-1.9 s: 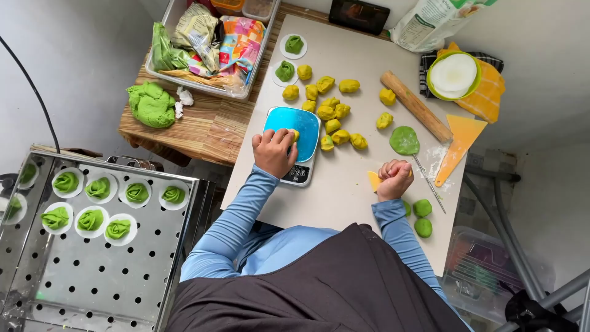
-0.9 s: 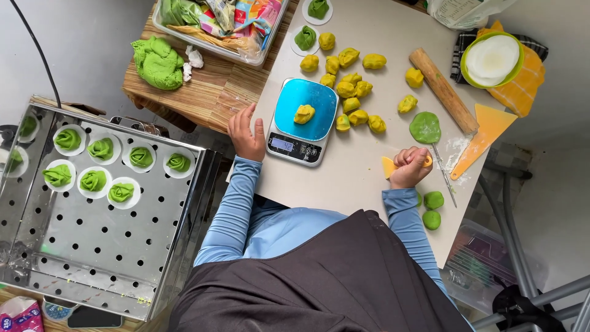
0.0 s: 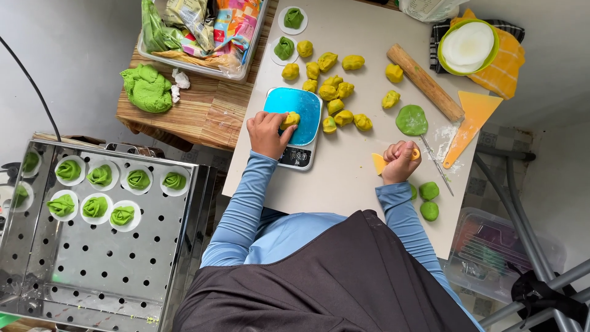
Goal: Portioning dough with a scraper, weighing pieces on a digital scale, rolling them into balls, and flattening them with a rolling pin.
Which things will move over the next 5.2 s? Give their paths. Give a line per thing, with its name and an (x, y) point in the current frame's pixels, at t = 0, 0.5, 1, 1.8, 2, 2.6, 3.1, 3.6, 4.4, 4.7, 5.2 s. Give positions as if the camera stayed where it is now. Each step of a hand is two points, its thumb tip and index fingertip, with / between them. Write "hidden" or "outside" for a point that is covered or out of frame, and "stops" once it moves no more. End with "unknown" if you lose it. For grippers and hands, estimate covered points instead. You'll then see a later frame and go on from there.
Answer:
yellow dough piece: (290, 120) (289, 116) (287, 117) (301, 121) (316, 146) (330, 184) (344, 79) (348, 72) stops
yellow dough piece with green streak: hidden hidden hidden hidden hidden (397, 155) (397, 155) (395, 155) (298, 117) stops
small orange scraper: (391, 160) (392, 159) (391, 159) (393, 160) (392, 160) (391, 177) (393, 189) (393, 187) (389, 185) stops
left hand: (294, 125)/(286, 116) (294, 122)/(285, 103) (270, 116)/(263, 103) (308, 126)/(296, 111) (329, 141)/(329, 140) (343, 159)/(333, 179) (374, 114)/(356, 86) (390, 163)/(398, 149) (303, 123)/(295, 108) (306, 122)/(293, 106) (261, 118)/(258, 110)
right hand: (413, 141)/(400, 156) (413, 141)/(400, 155) (413, 142)/(401, 154) (414, 141)/(400, 155) (414, 141)/(401, 155) (415, 159)/(401, 172) (419, 171)/(406, 184) (418, 169)/(406, 180) (412, 164)/(404, 176) stops

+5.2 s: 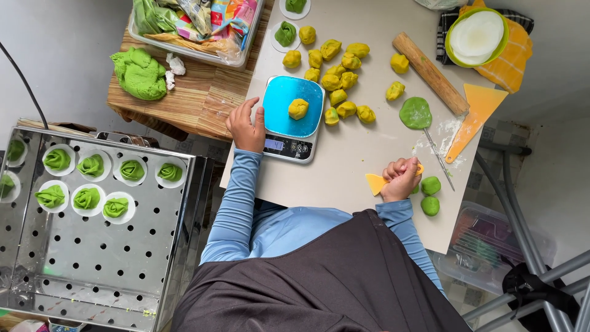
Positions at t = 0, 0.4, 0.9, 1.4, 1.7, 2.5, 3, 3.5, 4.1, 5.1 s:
yellow dough piece with green streak: (298, 109) (298, 109) (298, 109) (298, 109) (310, 105) (342, 140) stops
digital scale with blue top: (290, 118) (290, 118) (290, 118) (290, 118) (290, 118) (291, 118) (228, 108) (211, 105) (205, 103) (205, 103)
small orange scraper: (389, 179) (390, 178) (390, 177) (387, 178) (386, 178) (385, 177) (386, 177) (386, 177) (421, 170) (441, 152)
left hand: (261, 109)/(258, 100) (262, 107)/(261, 99) (263, 109)/(260, 100) (322, 124)/(281, 85) (320, 110)/(306, 97) (322, 124)/(288, 77) (260, 110)/(208, 63) (239, 108)/(195, 62) (242, 111)/(212, 79) (310, 101)/(312, 99)
right hand: (416, 157)/(405, 169) (414, 156)/(405, 168) (414, 156)/(404, 167) (407, 156)/(400, 165) (408, 156)/(398, 166) (407, 156)/(398, 167) (409, 156)/(399, 167) (408, 156)/(398, 167) (463, 168)/(437, 155) (403, 157)/(416, 146)

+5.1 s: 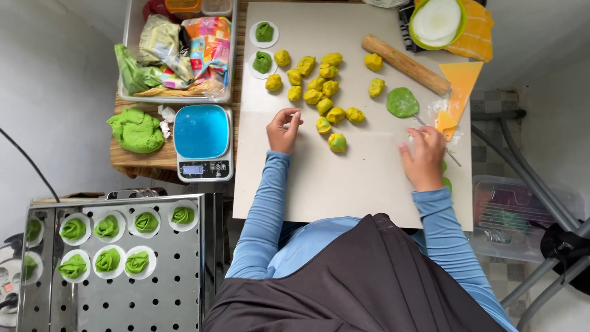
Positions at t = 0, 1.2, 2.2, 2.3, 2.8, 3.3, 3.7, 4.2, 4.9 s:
yellow dough piece with green streak: (337, 142) hidden hidden hidden hidden hidden hidden (367, 199) (357, 192)
left hand: (298, 113)/(299, 111) (343, 139)/(348, 124) (339, 140)/(342, 126) (338, 139)/(342, 126) (334, 140)/(339, 127) (359, 166)/(366, 153) (344, 145)/(346, 133) (336, 139)/(339, 135) (324, 133)/(325, 138)
right hand: (401, 143)/(409, 130) (340, 164)/(347, 137) (362, 198)/(361, 181) (354, 184)/(358, 160) (336, 155)/(347, 132) (354, 173)/(363, 150) (344, 135)/(360, 109) (358, 193)/(355, 176) (348, 191)/(347, 175)

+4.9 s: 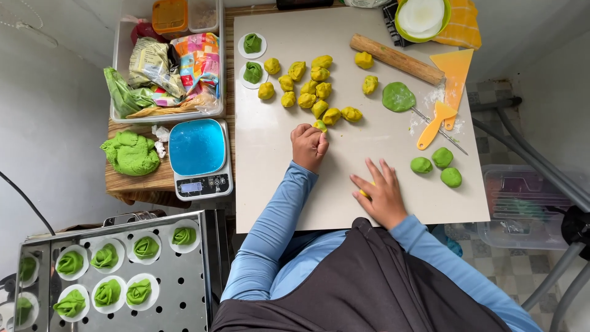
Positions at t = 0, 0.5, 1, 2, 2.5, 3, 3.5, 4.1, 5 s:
yellow dough piece with green streak: (364, 194) (368, 187) (371, 181) (352, 165) (342, 157) (351, 154) (351, 146) (349, 147) (355, 152)
left hand: (323, 136)/(325, 142) (333, 137)/(331, 134) (337, 141)/(336, 135) (353, 154)/(354, 144) (325, 160)/(349, 134) (346, 149)/(359, 139) (363, 147)/(365, 142) (355, 140)/(363, 138) (358, 146)/(368, 149)
right hand: (355, 193)/(351, 177) (342, 143)/(354, 116) (362, 189)/(364, 172) (357, 152)/(350, 145) (334, 161)/(340, 147) (350, 162)/(349, 165) (364, 149)/(353, 161) (355, 157)/(347, 160) (357, 156)/(344, 168)

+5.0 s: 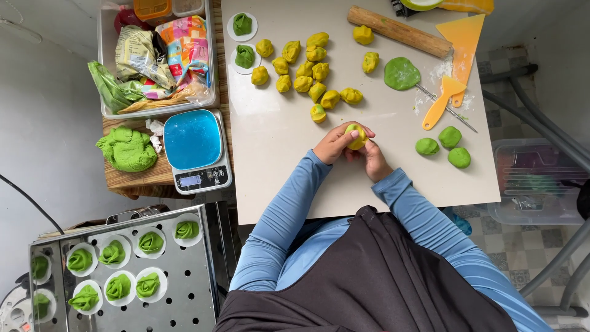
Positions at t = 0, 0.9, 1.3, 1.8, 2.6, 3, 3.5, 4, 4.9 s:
yellow dough piece with green streak: (356, 136) (345, 150) (342, 140) (331, 144) (339, 144) (337, 139) (346, 132) (345, 142) (384, 152)
left hand: (359, 131)/(369, 133) (335, 149)/(348, 146) (332, 146)/(350, 124) (304, 130)/(334, 136) (330, 113)/(343, 124) (323, 119)/(339, 122) (346, 123)/(341, 130) (344, 128)/(341, 137) (345, 124)/(355, 113)
right hand: (358, 141)/(345, 154) (353, 148)/(350, 163) (350, 137)/(348, 153) (334, 162)/(341, 157) (344, 144)/(345, 148) (338, 142)/(339, 143) (352, 140)/(350, 135) (342, 143)/(346, 149) (372, 146)/(378, 155)

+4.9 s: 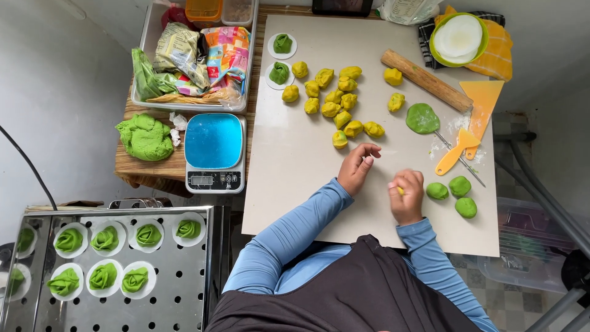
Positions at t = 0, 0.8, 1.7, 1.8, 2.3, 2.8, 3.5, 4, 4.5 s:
yellow dough piece with green streak: (401, 190) (397, 179) (372, 147) (372, 144) (360, 149) (359, 156) (356, 152) stops
left hand: (370, 157)/(379, 148) (380, 161)/(381, 155) (367, 147)/(365, 138) (367, 144)/(359, 137) (355, 145)/(364, 145) (354, 145)/(361, 154) (359, 144)/(361, 146) (363, 144)/(362, 148) (364, 145)/(363, 145)
right hand: (390, 182)/(394, 191) (418, 149)/(403, 171) (384, 142)/(374, 136) (383, 144)/(376, 134) (356, 151)/(364, 146) (356, 156)/(361, 148) (368, 143)/(360, 145) (372, 139)/(365, 148) (372, 140)/(365, 147)

